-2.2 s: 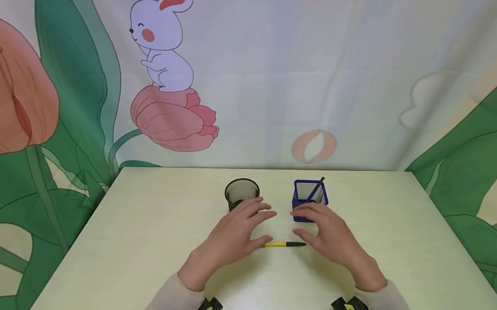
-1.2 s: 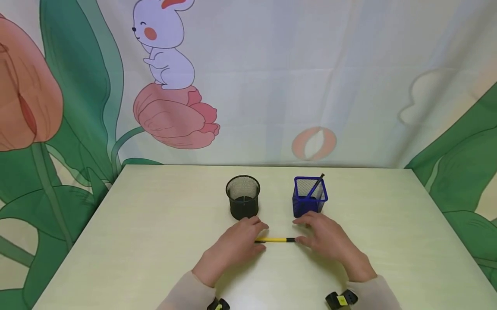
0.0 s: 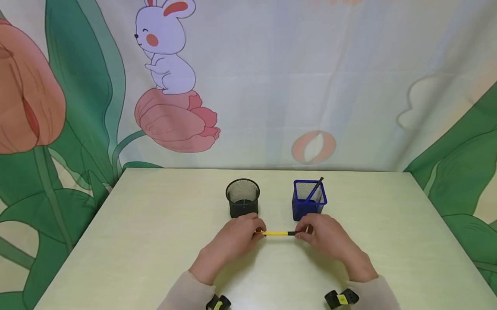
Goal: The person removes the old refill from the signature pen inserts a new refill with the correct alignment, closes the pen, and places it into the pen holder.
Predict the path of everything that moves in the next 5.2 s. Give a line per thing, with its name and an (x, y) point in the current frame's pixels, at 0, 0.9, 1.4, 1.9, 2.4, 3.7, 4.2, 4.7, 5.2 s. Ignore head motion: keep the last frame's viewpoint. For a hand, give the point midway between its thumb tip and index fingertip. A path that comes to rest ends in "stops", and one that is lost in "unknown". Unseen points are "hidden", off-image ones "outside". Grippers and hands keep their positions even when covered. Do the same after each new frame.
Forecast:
yellow pen barrel: (270, 233) (271, 218) (271, 212) (272, 208) (272, 206) (270, 203) stops
black pen grip and tip: (294, 233) (296, 218) (298, 212) (300, 209) (300, 206) stops
left hand: (257, 225) (258, 211) (258, 208) (257, 205) (256, 202) stops
right hand: (286, 226) (288, 212) (290, 206) (290, 203) (290, 202) (290, 199) (291, 198) (298, 197) (297, 200)

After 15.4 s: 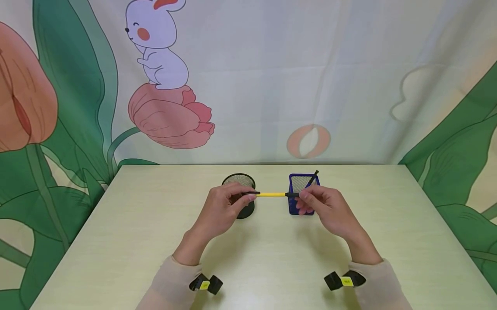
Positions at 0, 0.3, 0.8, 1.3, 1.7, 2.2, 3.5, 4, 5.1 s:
yellow pen barrel: (264, 195) (264, 195) (262, 193) (263, 194) (262, 197) (260, 198) (251, 206) stops
black pen grip and tip: (295, 195) (295, 195) (295, 193) (295, 194) (295, 196) (292, 198) (280, 205) stops
left hand: (250, 192) (250, 192) (249, 192) (250, 193) (252, 195) (253, 196) (260, 202) stops
right hand: (288, 194) (288, 192) (289, 192) (289, 193) (287, 194) (284, 196) (275, 202) stops

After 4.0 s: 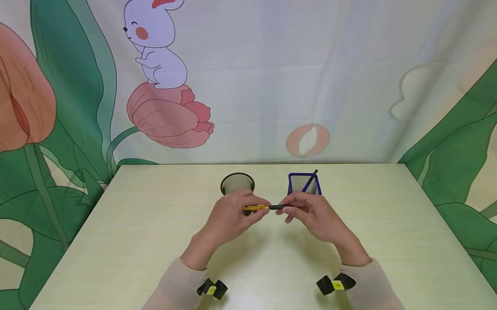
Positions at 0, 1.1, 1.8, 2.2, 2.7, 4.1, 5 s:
black pen grip and tip: (279, 207) (281, 205) (285, 204) (289, 202) (293, 201) (299, 200) (299, 204)
right hand: (273, 203) (276, 201) (280, 200) (284, 198) (287, 198) (292, 197) (292, 201)

